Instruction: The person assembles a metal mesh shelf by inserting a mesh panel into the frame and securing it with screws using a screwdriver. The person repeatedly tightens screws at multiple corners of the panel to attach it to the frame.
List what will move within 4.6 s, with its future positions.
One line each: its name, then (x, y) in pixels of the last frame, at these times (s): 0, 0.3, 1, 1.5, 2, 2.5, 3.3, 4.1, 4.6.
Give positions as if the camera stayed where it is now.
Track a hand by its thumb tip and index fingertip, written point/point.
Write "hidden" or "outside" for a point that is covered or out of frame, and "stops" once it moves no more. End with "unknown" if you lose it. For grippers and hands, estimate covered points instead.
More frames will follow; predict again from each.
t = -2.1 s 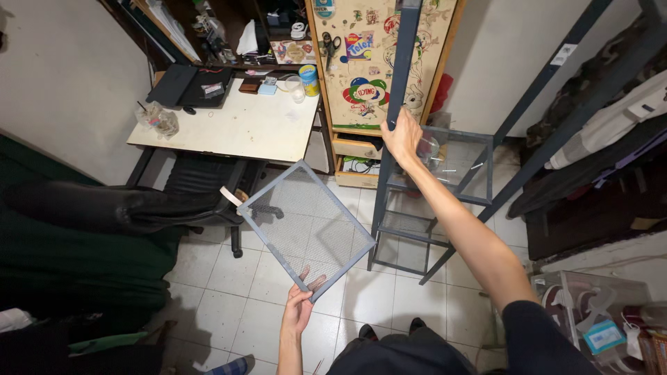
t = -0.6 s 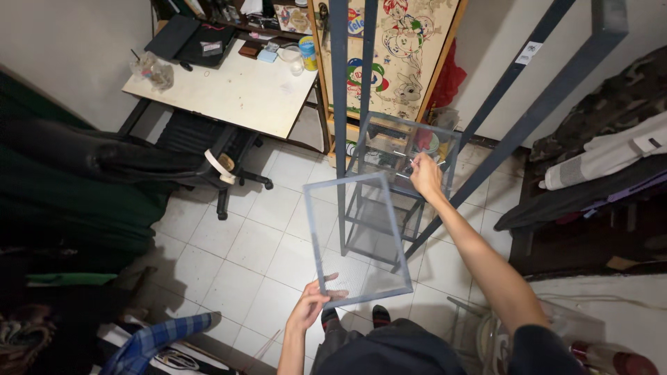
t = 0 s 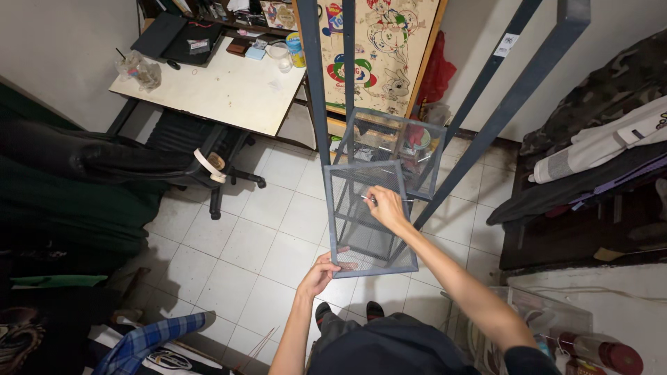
gray rectangular mesh panel: (369, 219) (369, 223) (353, 239) (354, 230) (369, 225) (370, 223) (370, 200) (374, 201) (373, 210)
silver screw: (366, 198) (365, 197) (351, 212) (353, 204) (367, 201) (372, 198) (367, 188) (371, 189) (370, 198)
silver screw: (387, 171) (387, 171) (387, 171) (380, 165) (386, 150) (377, 193) (368, 173) (371, 174) (365, 193)
silver screw: (384, 149) (384, 149) (384, 149) (384, 149) hidden hidden (381, 170) (378, 171) (374, 183)
silver screw: (423, 158) (423, 158) (423, 158) (423, 158) (423, 158) (423, 158) (423, 158) (383, 169) (378, 176)
left hand: (337, 270)/(348, 249) (332, 270)/(344, 253) (310, 288)/(326, 270) (313, 278)/(328, 260) (330, 270)/(342, 255) (329, 267)/(343, 252) (334, 237)/(329, 214) (337, 221)/(335, 213) (334, 233)/(332, 223)
right hand: (366, 201)/(370, 198) (367, 200)/(370, 197) (402, 167)/(400, 163) (390, 164)/(383, 164) (394, 153)/(394, 146) (391, 153)/(391, 141) (385, 175)/(383, 173) (387, 172)/(385, 168) (421, 226)/(426, 222)

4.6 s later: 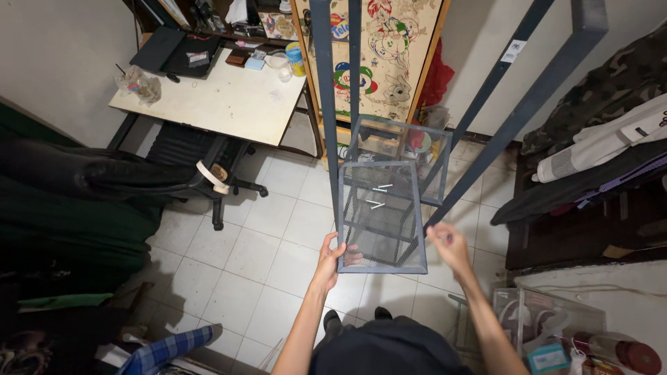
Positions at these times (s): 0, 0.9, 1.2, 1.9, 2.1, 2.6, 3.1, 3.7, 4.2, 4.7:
gray rectangular mesh panel: (380, 219) (312, 271) (232, 267) (188, 240) (220, 237) (260, 239) (265, 242) (261, 242) (256, 242) (240, 236)
silver screw: (377, 206) (325, 260) (257, 255) (211, 233) (236, 234) (268, 238) (273, 242) (269, 240) (264, 240) (244, 233)
silver screw: (373, 202) (318, 265) (250, 261) (210, 239) (236, 239) (268, 241) (274, 244) (270, 242) (265, 242) (247, 238)
silver screw: (379, 191) (298, 243) (224, 246) (183, 244) (214, 245) (256, 247) (263, 250) (261, 250) (257, 249) (241, 245)
silver screw: (386, 185) (299, 236) (221, 239) (173, 240) (208, 243) (253, 246) (260, 251) (257, 250) (254, 250) (237, 245)
left hand: (343, 244)/(340, 233) (296, 301)/(292, 287) (235, 302)/(229, 289) (141, 292)/(151, 277) (196, 277)/(196, 272) (252, 269)/(252, 267) (262, 272)/(262, 271) (263, 269)/(262, 269) (259, 262)/(255, 269) (251, 259)/(245, 267)
right hand: (429, 232)/(434, 227) (371, 263)/(363, 249) (323, 233)/(321, 229) (255, 226)/(255, 211) (266, 223)/(266, 209) (286, 224)/(286, 218) (286, 227)/(288, 224) (280, 227)/(281, 223) (282, 229)/(289, 227) (267, 230)/(269, 223)

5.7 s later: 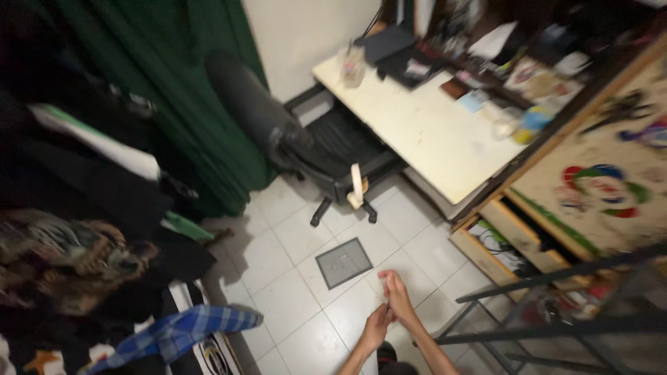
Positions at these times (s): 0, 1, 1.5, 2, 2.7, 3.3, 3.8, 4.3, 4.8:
tall gray metal shelf frame: (563, 318) (563, 318) (580, 211) (549, 213) (527, 202) (562, 205) stops
red-handled screwdriver: hidden outside outside outside (661, 345) (613, 334) (614, 322) (611, 309) (601, 309)
small metal hex key: hidden outside hidden hidden (576, 348) (533, 332) (534, 308) (526, 302) (522, 302)
left hand: (391, 311)/(394, 310) outside (584, 264)/(526, 236) (527, 237)/(513, 226) (480, 299)/(483, 296) (534, 332)/(539, 341) (494, 292)/(493, 281) (507, 291)/(510, 283) (506, 295)/(510, 279)
right hand: (389, 273)/(379, 277) outside outside outside (624, 341)/(615, 343) (546, 340)/(553, 337) (552, 315)/(557, 316) (543, 309)/(557, 306) (540, 310)/(551, 307)

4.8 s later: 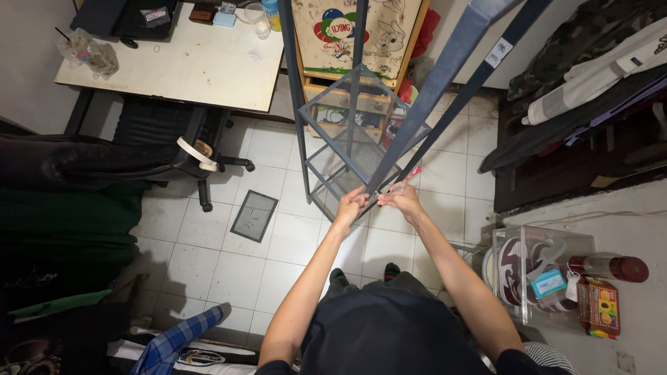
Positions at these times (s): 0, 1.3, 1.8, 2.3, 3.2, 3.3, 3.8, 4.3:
red-handled screwdriver: (413, 174) (410, 171) (354, 221) (364, 211) (360, 215) (358, 216) (358, 216) (385, 212)
left hand: (362, 199)/(364, 186) (364, 200)/(364, 188) (359, 223)/(366, 211) (359, 225)/(363, 221) (355, 214)/(360, 208) (357, 219)/(358, 213) (350, 210)/(355, 210) (379, 204)/(380, 198)
right hand: (384, 195)/(391, 188) (381, 194)/(390, 188) (379, 209)/(373, 201) (375, 205)/(370, 206) (373, 206)/(370, 201) (375, 205)/(371, 200) (377, 201)/(373, 198) (405, 237)/(405, 236)

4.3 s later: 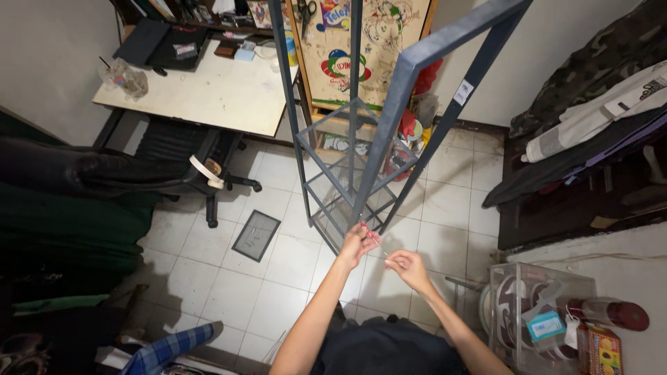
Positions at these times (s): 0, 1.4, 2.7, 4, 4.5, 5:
red-handled screwdriver: (370, 235) (368, 230) (370, 225) (373, 230) (378, 243) (396, 213)
silver screw: hidden hidden (363, 219) (363, 219) (363, 219) (351, 201)
left hand: (364, 227)/(367, 222) (360, 217)/(364, 217) (369, 226)/(373, 224) (366, 218)/(369, 216) (365, 218)/(370, 217) (339, 231)/(346, 230)
right hand: (387, 261)/(387, 260) (390, 254)/(387, 251) (382, 240)/(381, 242) (378, 246)/(383, 246) (385, 262)/(393, 260) (403, 242)/(398, 230)

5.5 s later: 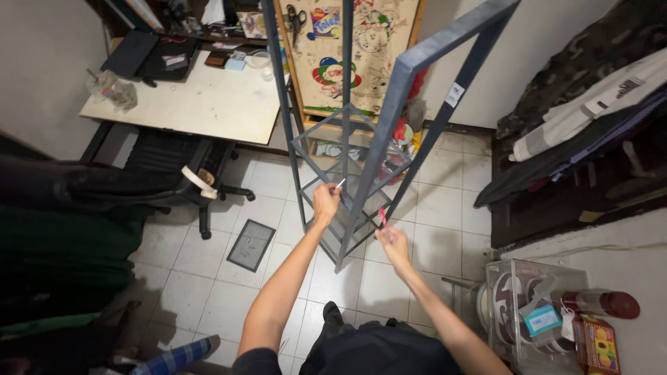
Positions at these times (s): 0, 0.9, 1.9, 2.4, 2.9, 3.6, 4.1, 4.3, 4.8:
tall gray metal shelf frame: (351, 153) (351, 153) (356, 154) (344, 171) stops
red-handled screwdriver: (382, 218) (395, 202) (439, 150) (407, 198) (412, 218) (426, 234) stops
silver screw: (340, 184) (317, 162) (335, 174) stops
left hand: (339, 188)/(336, 186) (331, 174)/(332, 170) (362, 212)/(339, 193) (307, 221)/(307, 209) (343, 252)/(346, 247) (385, 228)/(387, 227) stops
right hand: (376, 231)/(378, 236) (380, 213)/(385, 214) (427, 146)/(431, 151) (385, 197)/(391, 189) (414, 235)/(409, 238) (407, 232)/(402, 235) (407, 231)/(402, 234) (407, 230)/(403, 232) (406, 228)/(411, 229)

